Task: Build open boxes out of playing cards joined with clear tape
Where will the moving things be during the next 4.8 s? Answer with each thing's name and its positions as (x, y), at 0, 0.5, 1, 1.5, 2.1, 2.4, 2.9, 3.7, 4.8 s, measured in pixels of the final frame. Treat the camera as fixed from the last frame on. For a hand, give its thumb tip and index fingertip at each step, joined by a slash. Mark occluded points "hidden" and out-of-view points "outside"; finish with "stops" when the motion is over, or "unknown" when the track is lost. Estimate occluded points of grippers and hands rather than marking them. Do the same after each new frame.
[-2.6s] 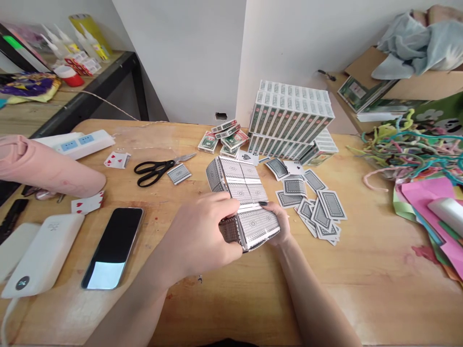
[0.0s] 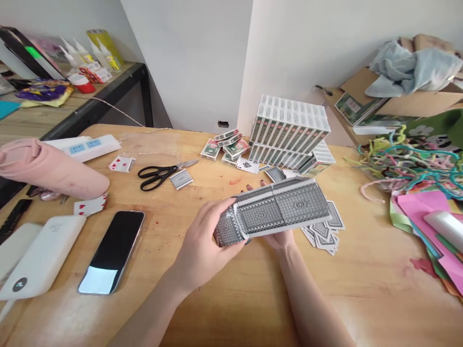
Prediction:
open box made of playing cards: (271, 210) (232, 195) (235, 197) (231, 195) (232, 192) stops
left hand: (240, 235)/(234, 200) (221, 217)/(211, 197) (226, 229)/(229, 212) (205, 228)/(220, 220) (210, 227)/(218, 229) (216, 229)/(220, 229) (216, 229)/(223, 226) (216, 229)/(227, 226) (214, 227)/(218, 232)
right hand: (269, 208)/(257, 193) (264, 212)/(261, 191) (256, 213)/(260, 193) (237, 230)/(243, 218) (224, 230)/(231, 221) (225, 230)/(231, 222) (224, 229)/(232, 215) (226, 227)/(229, 221) (226, 229)/(231, 219)

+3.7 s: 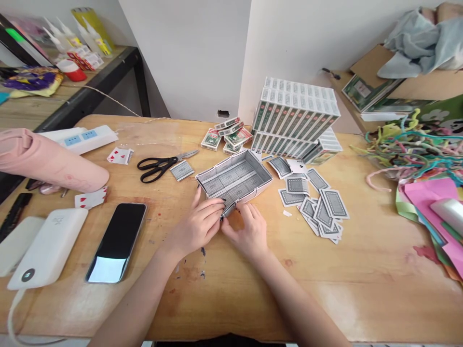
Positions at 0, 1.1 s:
left hand: (219, 220)/(229, 216) (217, 218)/(220, 222)

